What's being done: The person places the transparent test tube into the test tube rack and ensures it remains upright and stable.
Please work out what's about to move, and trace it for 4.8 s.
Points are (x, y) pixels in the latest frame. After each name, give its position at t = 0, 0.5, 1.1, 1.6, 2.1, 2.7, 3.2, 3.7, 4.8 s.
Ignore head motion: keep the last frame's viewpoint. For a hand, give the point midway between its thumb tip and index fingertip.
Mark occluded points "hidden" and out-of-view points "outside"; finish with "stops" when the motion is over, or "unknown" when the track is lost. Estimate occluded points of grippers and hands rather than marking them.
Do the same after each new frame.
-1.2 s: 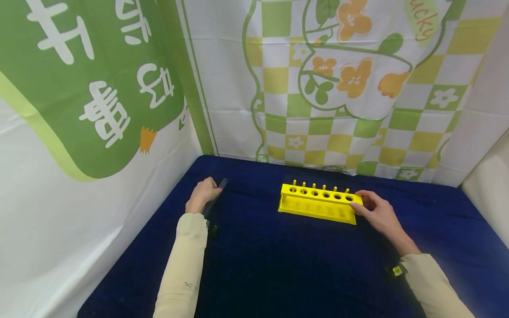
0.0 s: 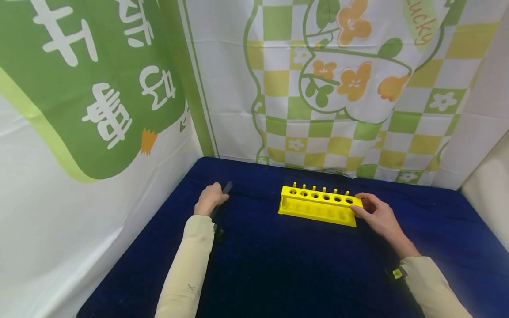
transparent test tube: (220, 201) (221, 201) (220, 196) (220, 196) (222, 194) (223, 192) (224, 190) (227, 187) (240, 180)
left hand: (218, 194) (220, 196) (218, 191) (219, 189) (220, 185) (221, 180) (222, 177) (224, 173) (237, 167)

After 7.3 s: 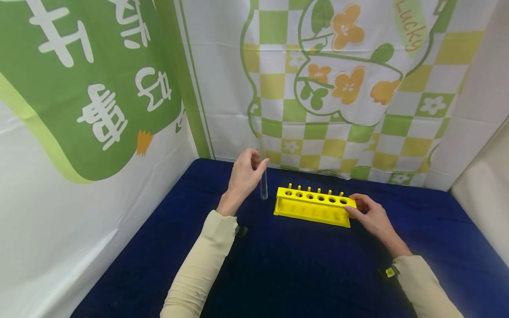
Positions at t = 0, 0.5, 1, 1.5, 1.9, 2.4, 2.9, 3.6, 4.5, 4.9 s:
transparent test tube: (263, 169) (269, 165) (277, 162) (281, 161) (285, 162) (288, 163) (289, 165) (289, 169) (289, 174) (290, 176)
left hand: (257, 160) (263, 155) (271, 153) (275, 153) (279, 153) (282, 155) (283, 156) (283, 159) (285, 164) (286, 167)

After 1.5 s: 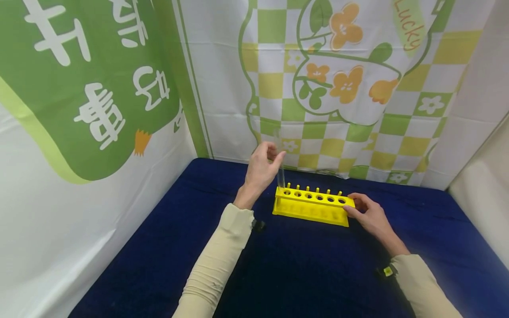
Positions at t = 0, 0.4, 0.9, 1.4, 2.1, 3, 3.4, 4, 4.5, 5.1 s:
transparent test tube: (280, 161) (284, 161) (287, 162) (288, 165) (287, 168) (288, 173) (289, 176) (289, 178) stops
left hand: (274, 152) (277, 153) (281, 154) (282, 156) (282, 159) (283, 163) (284, 166) (285, 169) stops

